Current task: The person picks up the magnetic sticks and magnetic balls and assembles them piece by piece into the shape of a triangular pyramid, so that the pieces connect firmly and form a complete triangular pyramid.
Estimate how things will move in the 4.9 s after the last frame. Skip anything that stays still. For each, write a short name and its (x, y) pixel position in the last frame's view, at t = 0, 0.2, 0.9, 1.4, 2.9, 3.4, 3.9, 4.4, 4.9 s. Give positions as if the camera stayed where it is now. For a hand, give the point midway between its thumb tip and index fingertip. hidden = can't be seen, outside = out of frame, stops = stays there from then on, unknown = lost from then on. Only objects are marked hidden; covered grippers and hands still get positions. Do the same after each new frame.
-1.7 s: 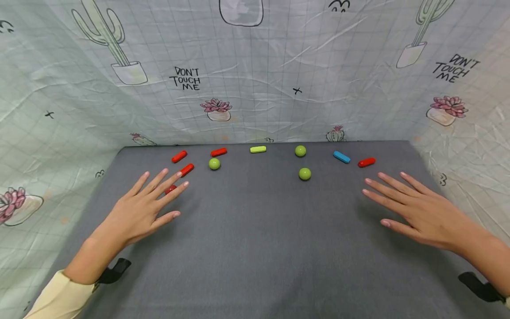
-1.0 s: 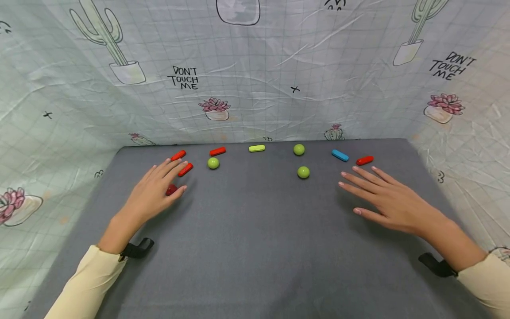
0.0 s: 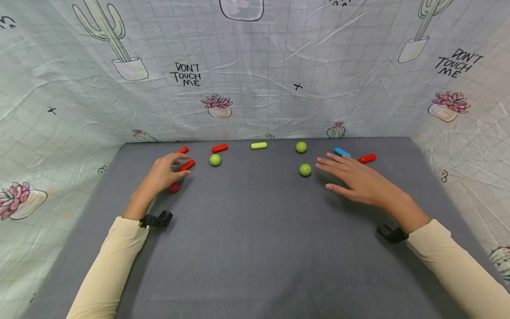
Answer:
red magnetic stick: (187, 166) (187, 166) (187, 166) (188, 166) (186, 167) (197, 168) (210, 169) (222, 170) (237, 172)
green magnetic ball: (305, 169) (305, 169) (305, 169) (305, 170) (304, 170) (304, 173) (300, 175) (295, 176) (293, 176)
left hand: (187, 165) (186, 165) (185, 166) (184, 167) (183, 168) (195, 169) (206, 171) (219, 172) (234, 174)
right hand: (321, 177) (317, 173) (306, 168) (304, 170) (303, 172) (302, 175) (299, 177) (294, 178) (291, 178)

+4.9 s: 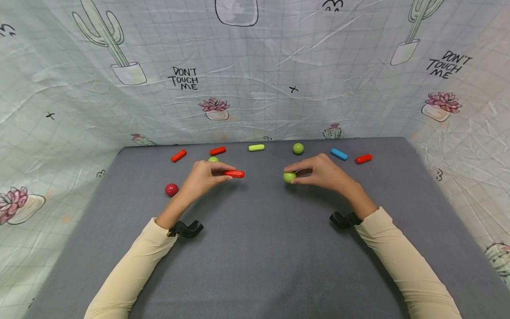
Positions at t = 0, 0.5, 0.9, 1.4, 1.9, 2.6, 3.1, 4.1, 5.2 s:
red magnetic stick: (234, 174) (247, 175) (254, 177) (263, 180) (263, 183) (261, 193) (257, 193) hidden (247, 176)
green magnetic ball: (289, 176) (285, 177) (281, 179) (278, 182) (279, 185) (276, 194) (271, 196) (254, 193) (244, 189)
left hand: (232, 176) (244, 177) (252, 178) (261, 181) (262, 184) (260, 194) (257, 194) (254, 195) (246, 189)
right hand: (288, 179) (284, 180) (281, 180) (276, 185) (277, 187) (272, 196) (268, 198) (262, 173) (258, 146)

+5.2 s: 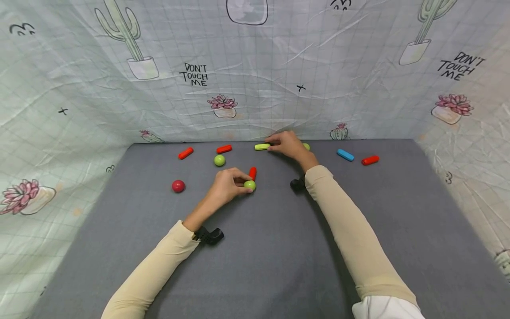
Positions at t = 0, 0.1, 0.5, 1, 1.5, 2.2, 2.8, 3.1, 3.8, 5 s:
yellow-green magnetic stick: (262, 146) (262, 146) (262, 146) (262, 147) (264, 145) (274, 162) (271, 178) (271, 180) (267, 184) (265, 186)
right hand: (264, 145) (264, 145) (264, 146) (264, 147) (266, 145) (276, 162) (274, 175) (273, 178) (269, 183) (266, 186)

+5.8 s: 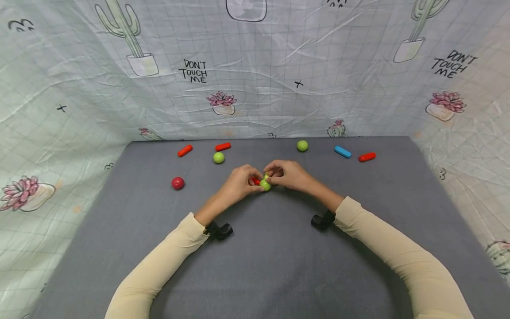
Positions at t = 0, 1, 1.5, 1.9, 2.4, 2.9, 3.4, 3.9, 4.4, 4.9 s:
red magnetic stick: (256, 182) (256, 190) (260, 192) stops
yellow-green magnetic stick: (266, 177) (259, 174) (255, 176) stops
green magnetic ball: (218, 158) (218, 158) (219, 158) (219, 159) (226, 160) (235, 167) (238, 168) (240, 170) (242, 172) (243, 174)
left hand: (262, 185) (224, 163) (216, 156) (219, 158) (227, 159) (236, 167) (239, 168) (241, 170) (244, 172) (245, 175)

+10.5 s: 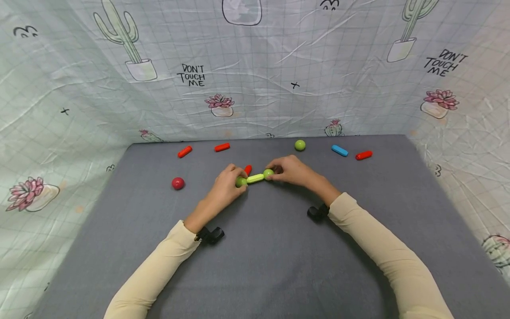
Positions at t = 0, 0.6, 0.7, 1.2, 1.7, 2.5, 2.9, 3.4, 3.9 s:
green magnetic ball: (269, 174) (265, 176) (266, 176) (264, 179) (263, 181) (264, 181) (264, 180) (264, 181) (263, 186)
red magnetic stick: (222, 147) (222, 147) (222, 147) (222, 147) (220, 148) (235, 147) (251, 149) (258, 154) (270, 166)
right hand: (265, 175) (262, 177) (261, 174) (241, 145) (221, 146) (236, 145) (253, 148) (259, 153) (272, 164)

